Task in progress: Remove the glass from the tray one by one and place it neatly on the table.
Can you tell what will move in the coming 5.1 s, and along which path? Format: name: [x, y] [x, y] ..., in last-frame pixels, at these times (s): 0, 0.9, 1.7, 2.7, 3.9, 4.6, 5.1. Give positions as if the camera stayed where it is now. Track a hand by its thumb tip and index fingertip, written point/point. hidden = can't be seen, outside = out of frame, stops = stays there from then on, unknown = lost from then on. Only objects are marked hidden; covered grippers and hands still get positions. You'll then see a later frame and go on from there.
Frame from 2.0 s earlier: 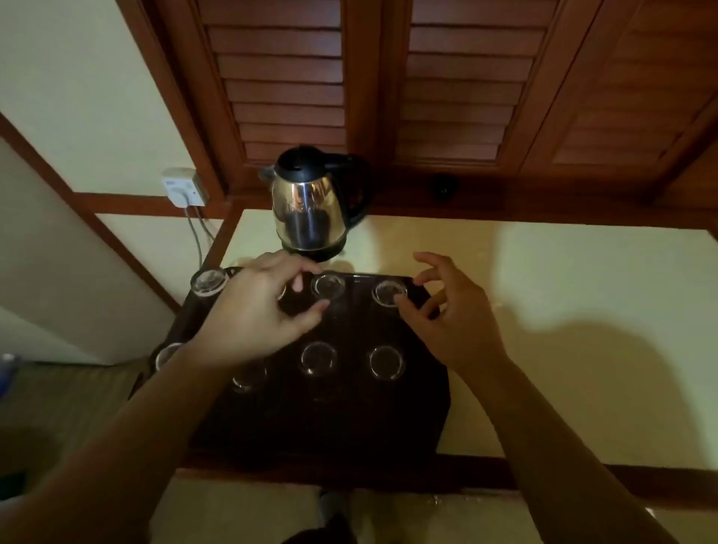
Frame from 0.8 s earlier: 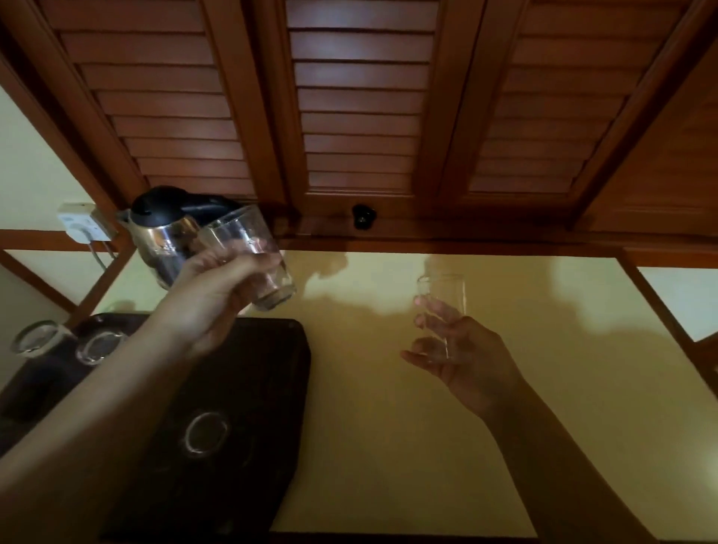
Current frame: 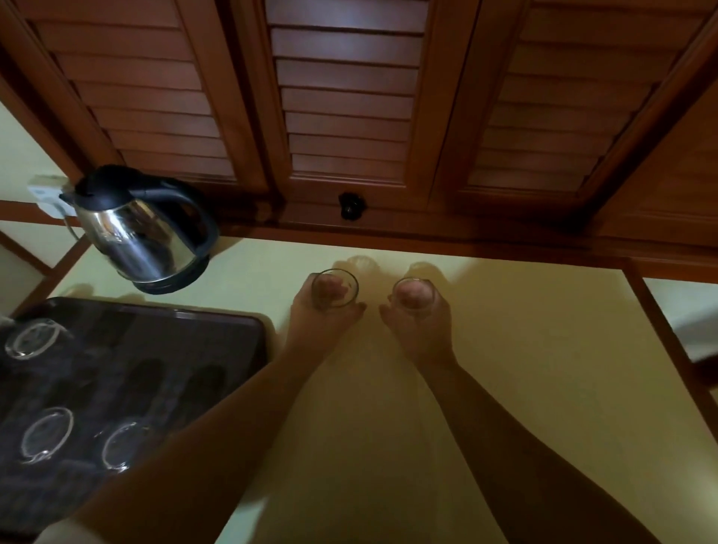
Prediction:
clear drinking glass: outside outside outside outside [488, 309] [504, 310] [510, 328]
clear drinking glass: [43, 341] [43, 341] [43, 341] [192, 289] [593, 334] [577, 322] [568, 331]
left hand: [361, 304]/[341, 287] [253, 305]/[231, 269] outside outside/[9, 286] [515, 333]/[505, 313] [549, 328]/[507, 287] [461, 355]/[446, 287]
right hand: [382, 307]/[393, 296] [348, 323]/[377, 261] outside/[22, 294] [157, 303]/[194, 296] [562, 325]/[571, 324] [544, 324]/[569, 306] [563, 319]/[592, 268]

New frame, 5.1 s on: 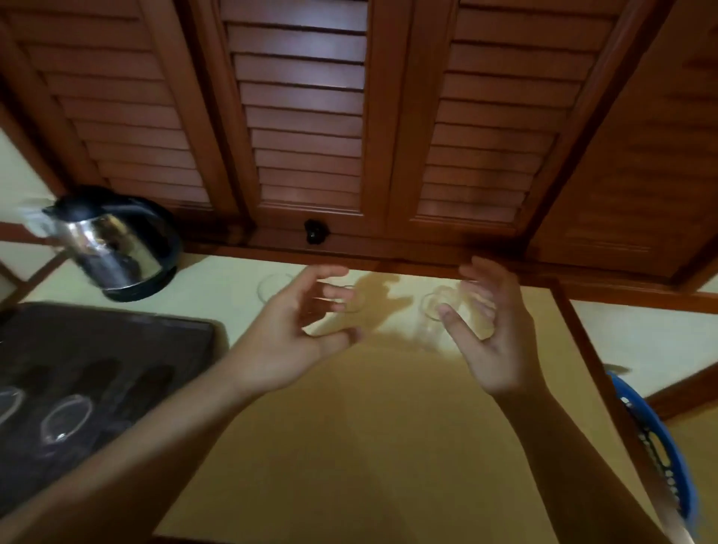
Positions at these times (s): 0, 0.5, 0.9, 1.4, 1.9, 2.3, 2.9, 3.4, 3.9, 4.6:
clear drinking glass: outside outside outside outside outside outside [233, 381] [246, 405] stops
clear drinking glass: [9, 404] [9, 404] [9, 404] outside [44, 288] [200, 316] [341, 393] [330, 415] [322, 418] [322, 418]
clear drinking glass: [73, 416] [73, 416] [73, 416] [73, 416] [73, 416] [73, 416] [73, 416] [73, 416] [73, 416] [40, 412]
left hand: [358, 337]/[348, 280] [4, 340]/outside outside outside outside outside [266, 386]/[251, 372] [283, 423]/[260, 386] [140, 331]/[159, 298] outside/[46, 401]
right hand: [442, 307]/[470, 268] [137, 360]/[147, 322] outside outside outside [99, 314]/[151, 298] [299, 397]/[319, 389] [288, 431]/[312, 399] [189, 363]/[222, 300] [36, 464]/[70, 417]

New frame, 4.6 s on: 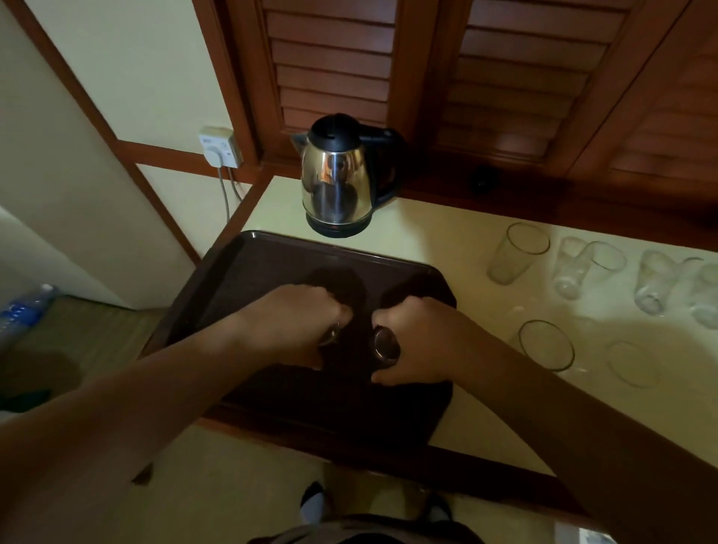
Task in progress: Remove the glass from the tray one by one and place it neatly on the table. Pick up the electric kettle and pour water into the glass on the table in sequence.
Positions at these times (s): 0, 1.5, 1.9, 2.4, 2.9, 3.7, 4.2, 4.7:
clear drinking glass: [330, 333] outside outside outside outside hidden hidden hidden
clear drinking glass: [386, 345] outside outside outside outside hidden hidden hidden
left hand: [322, 361]/[346, 324] outside outside outside outside [386, 182]/[385, 169] [315, 147]/[313, 152] [325, 151]/[322, 153]
right hand: [371, 379]/[381, 342] outside outside outside outside [516, 188]/[514, 182] [403, 126]/[410, 125] [388, 115]/[393, 158]

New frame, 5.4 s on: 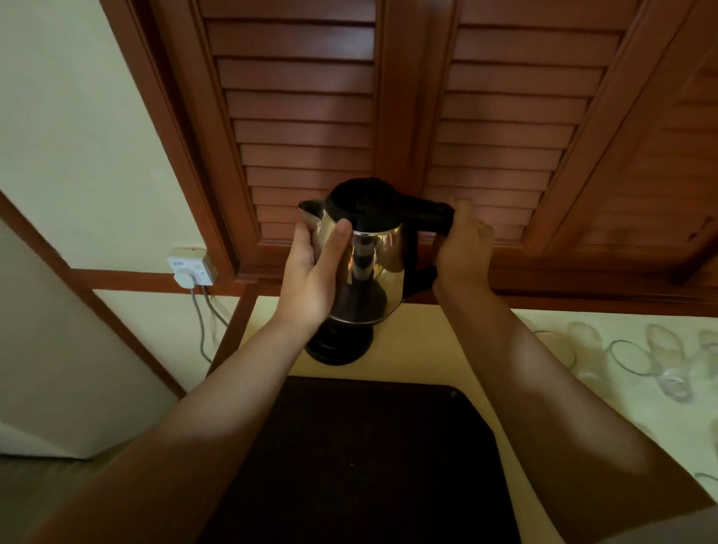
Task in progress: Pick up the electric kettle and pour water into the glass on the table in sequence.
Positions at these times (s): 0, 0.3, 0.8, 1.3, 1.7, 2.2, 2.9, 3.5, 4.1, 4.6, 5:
steel electric kettle with black handle: [365, 252] [444, 270] outside outside outside outside outside outside outside outside outside
left hand: [345, 225]/[339, 221] [440, 239]/[419, 236] outside outside outside outside outside outside outside outside outside
right hand: [453, 201]/[440, 222] [575, 222]/[566, 255] outside outside outside outside outside outside outside outside outside

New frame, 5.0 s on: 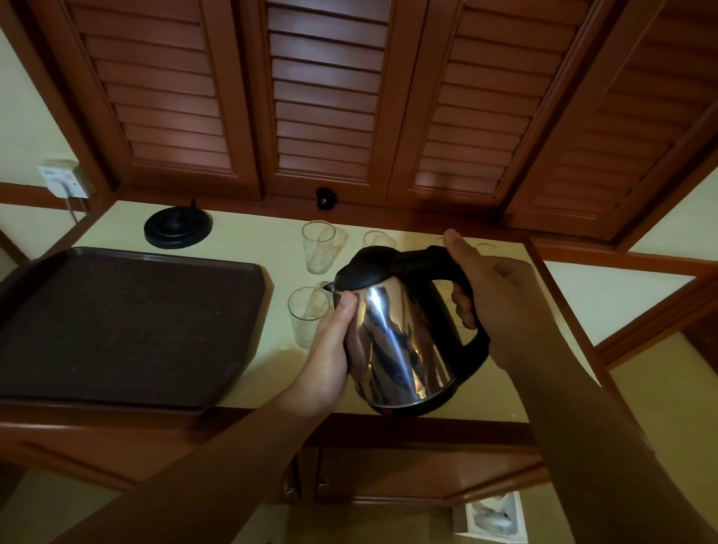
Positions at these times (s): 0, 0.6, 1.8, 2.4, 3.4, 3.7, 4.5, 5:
steel electric kettle with black handle: [394, 332] [398, 332] [407, 327] [460, 341] [459, 356] [460, 357] [463, 354] [474, 350]
left hand: [354, 292]/[389, 290] [348, 298]/[387, 293] [382, 311]/[388, 292] [437, 312]/[437, 305] [413, 325]/[450, 324] [417, 327]/[445, 324] [420, 321]/[452, 318] [441, 308]/[463, 334]
right hand: [452, 232]/[453, 288] [451, 236]/[449, 285] [506, 277]/[496, 309] [548, 285]/[537, 312] [520, 272]/[512, 309] [521, 274]/[512, 310] [526, 280]/[519, 313] [556, 292]/[545, 321]

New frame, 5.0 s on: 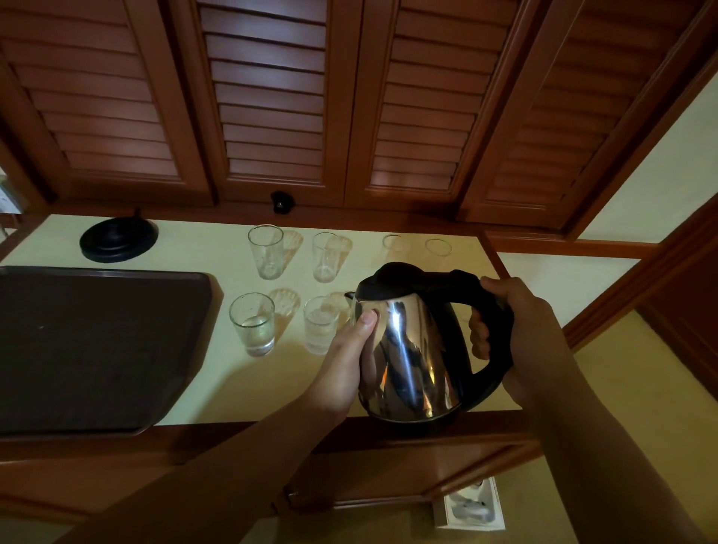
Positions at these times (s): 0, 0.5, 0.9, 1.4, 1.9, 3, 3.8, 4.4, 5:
steel electric kettle with black handle: [407, 344] [456, 342] [490, 348] [487, 351] [481, 357] [502, 355] [511, 357] [561, 357] [561, 354]
left hand: [373, 305]/[400, 329] [437, 303]/[437, 305] [453, 313]/[482, 318] [444, 309]/[479, 316] [443, 314]/[469, 318] [467, 319]/[478, 318] [490, 312]/[488, 320] [520, 312]/[530, 319] [517, 310]/[530, 316]
right hand: [481, 281]/[471, 311] [540, 295]/[527, 313] [562, 290]/[549, 314] [548, 278]/[538, 310] [546, 285]/[530, 312] [557, 283]/[550, 310] [588, 303]/[582, 334] [633, 296]/[662, 348] [614, 283]/[628, 329]

